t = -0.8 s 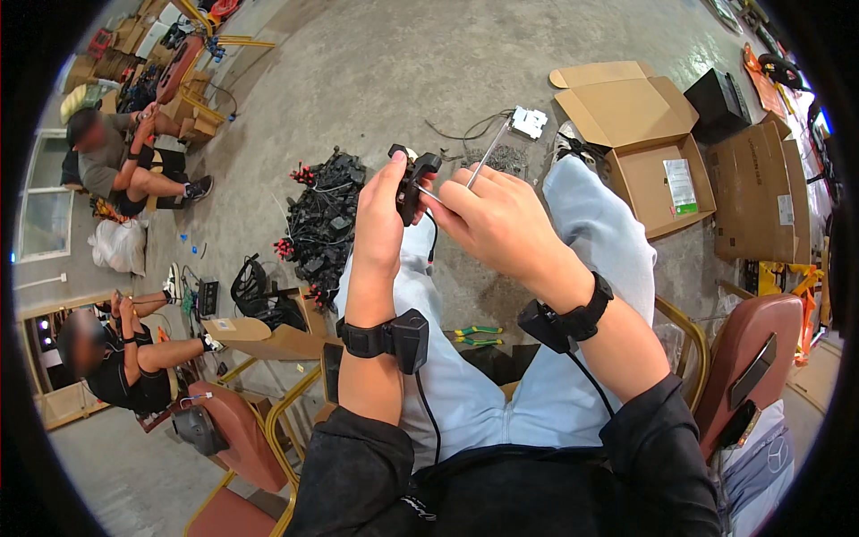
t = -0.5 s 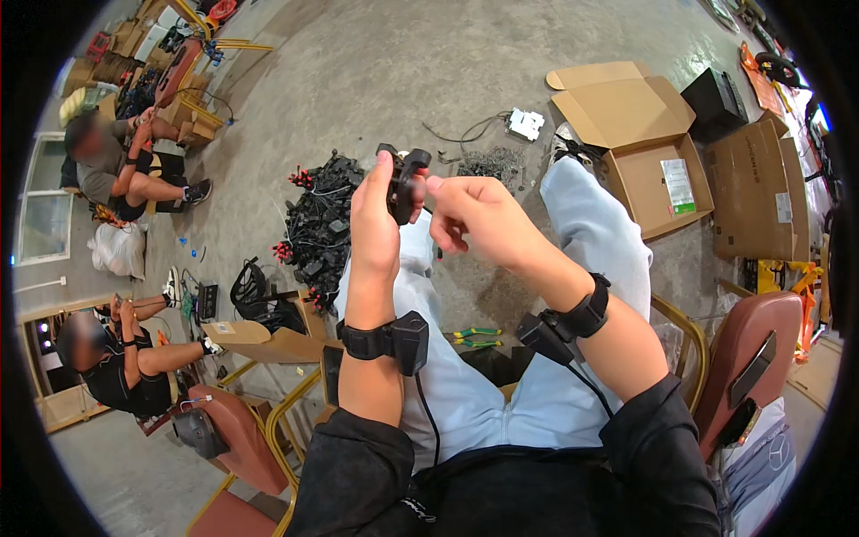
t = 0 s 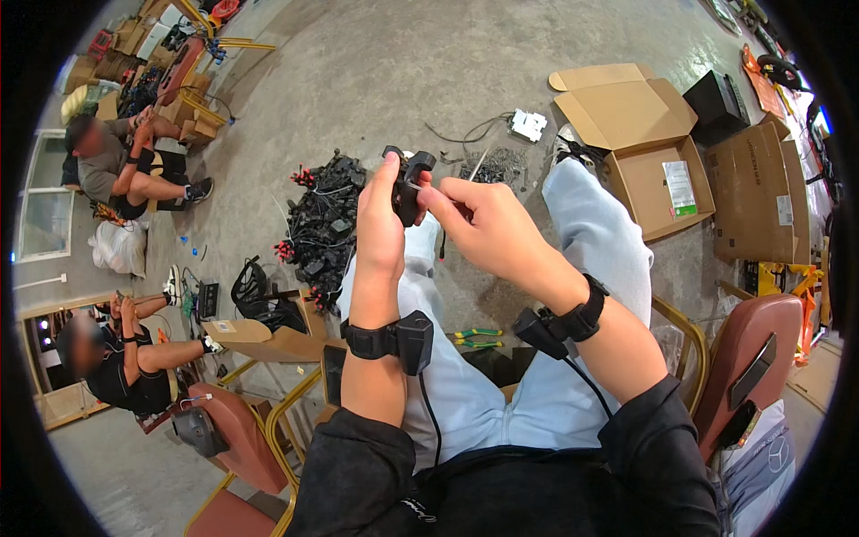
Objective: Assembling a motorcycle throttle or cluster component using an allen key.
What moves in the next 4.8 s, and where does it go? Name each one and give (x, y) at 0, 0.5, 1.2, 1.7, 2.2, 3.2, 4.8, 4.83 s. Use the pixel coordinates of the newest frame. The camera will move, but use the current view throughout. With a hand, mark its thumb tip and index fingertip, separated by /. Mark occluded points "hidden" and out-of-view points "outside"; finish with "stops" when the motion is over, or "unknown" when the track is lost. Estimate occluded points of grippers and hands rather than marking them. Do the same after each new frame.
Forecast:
silver allen key: (474, 175) (431, 180) (431, 190) (483, 162) (431, 189) (466, 172) (423, 190) (422, 190)
left hand: (383, 154)/(420, 168) (380, 157)/(420, 171) (398, 160)/(434, 183) (391, 155)/(427, 175) (397, 156)/(433, 172) (398, 162)/(431, 185) (382, 158)/(419, 172) (382, 158)/(419, 173)
right hand: (429, 196)/(442, 217) (439, 178)/(453, 222) (435, 192)/(459, 231) (437, 200)/(450, 196) (443, 182)/(465, 228) (437, 214)/(445, 202) (434, 200)/(442, 211) (434, 201)/(443, 210)

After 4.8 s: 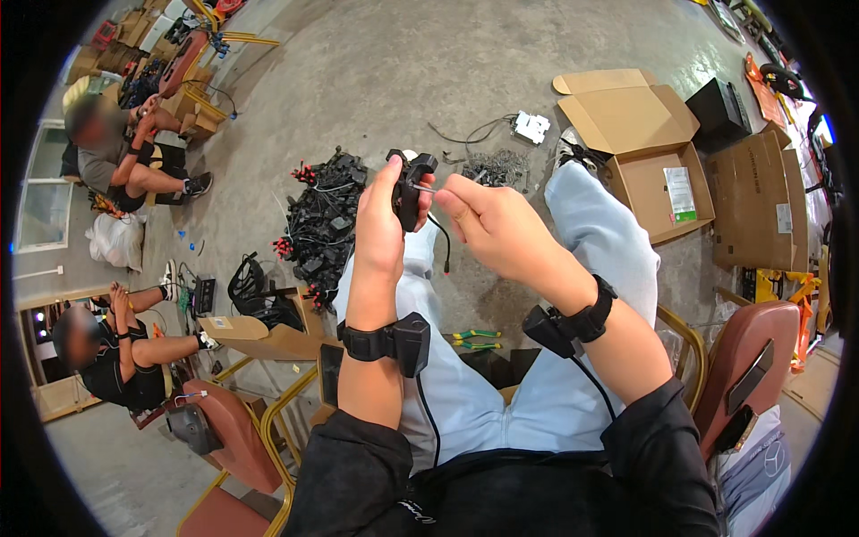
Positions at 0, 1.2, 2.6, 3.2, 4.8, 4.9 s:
silver allen key: (428, 189) (470, 169) (470, 181) (435, 182) (428, 183) (427, 184)
left hand: (388, 156)/(425, 172) (394, 160)/(425, 181) (393, 157)/(427, 177) (389, 156)/(426, 175) (406, 160)/(427, 175) (407, 158)/(426, 175)
right hand: (441, 200)/(449, 209) (443, 207)/(458, 204) (442, 203)/(452, 211) (446, 185)/(461, 224) (439, 194)/(446, 217) (439, 195)/(446, 213)

